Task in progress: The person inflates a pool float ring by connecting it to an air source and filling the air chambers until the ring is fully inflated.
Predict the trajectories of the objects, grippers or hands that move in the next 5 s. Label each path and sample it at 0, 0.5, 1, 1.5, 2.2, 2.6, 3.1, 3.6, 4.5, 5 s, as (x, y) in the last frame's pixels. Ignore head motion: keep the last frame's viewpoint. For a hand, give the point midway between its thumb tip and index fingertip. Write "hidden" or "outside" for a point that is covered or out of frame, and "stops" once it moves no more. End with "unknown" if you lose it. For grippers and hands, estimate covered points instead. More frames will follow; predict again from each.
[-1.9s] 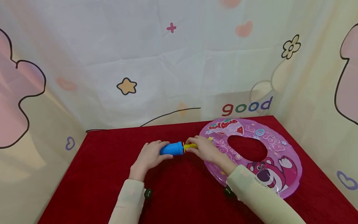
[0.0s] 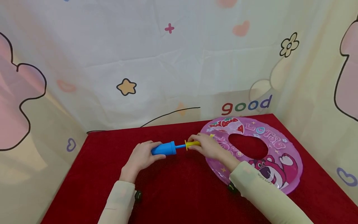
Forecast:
blue and yellow hand air pump: (167, 149) (152, 150) (165, 148) (173, 148) (151, 151) (165, 149) (172, 148) (152, 151) (175, 147) (164, 149)
left hand: (167, 148) (153, 149) (165, 147) (171, 147) (151, 149) (165, 147) (170, 147) (152, 149) (174, 145) (163, 147)

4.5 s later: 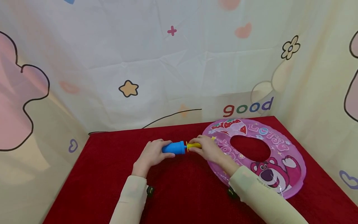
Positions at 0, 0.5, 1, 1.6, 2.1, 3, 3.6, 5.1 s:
blue and yellow hand air pump: (177, 148) (165, 150) (154, 152) (170, 149) (177, 149) (163, 151) (178, 150) (179, 146)
left hand: (175, 146) (165, 148) (154, 151) (170, 147) (175, 148) (163, 149) (176, 149) (177, 145)

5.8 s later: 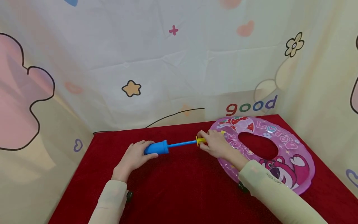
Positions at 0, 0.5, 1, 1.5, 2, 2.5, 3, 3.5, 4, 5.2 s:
blue and yellow hand air pump: (160, 147) (172, 144) (182, 145) (164, 146) (172, 146) (183, 146) (165, 145) (169, 144) (183, 144) (174, 145)
left hand: (160, 147) (171, 143) (180, 144) (165, 145) (171, 145) (180, 145) (165, 144) (169, 144) (181, 143) (173, 144)

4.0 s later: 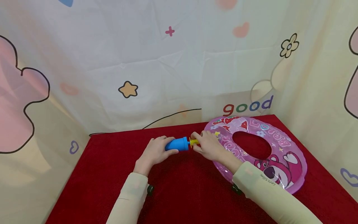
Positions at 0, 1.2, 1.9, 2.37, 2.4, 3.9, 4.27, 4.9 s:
blue and yellow hand air pump: (180, 144) (171, 146) (171, 144) (159, 145) (160, 146) (156, 147) (166, 146) (183, 145)
left hand: (179, 143) (171, 145) (169, 144) (159, 145) (160, 145) (157, 146) (166, 145) (181, 144)

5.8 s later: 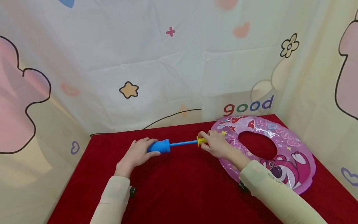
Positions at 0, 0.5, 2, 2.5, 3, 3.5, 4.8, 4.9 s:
blue and yellow hand air pump: (162, 146) (180, 145) (181, 144) (175, 146) (161, 147) (180, 145) (173, 145) (176, 144)
left hand: (162, 145) (179, 144) (179, 144) (173, 146) (161, 146) (179, 143) (172, 145) (176, 144)

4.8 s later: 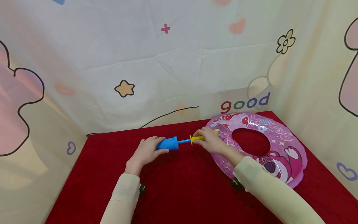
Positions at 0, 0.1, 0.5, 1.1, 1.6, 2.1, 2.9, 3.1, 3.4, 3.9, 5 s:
blue and yellow hand air pump: (170, 144) (173, 143) (180, 142) (160, 146) (171, 143) (178, 143) (160, 146) (167, 145) (178, 144) (168, 146) (173, 145)
left hand: (170, 143) (173, 142) (178, 141) (160, 145) (170, 143) (177, 143) (161, 145) (167, 144) (177, 143) (167, 145) (172, 143)

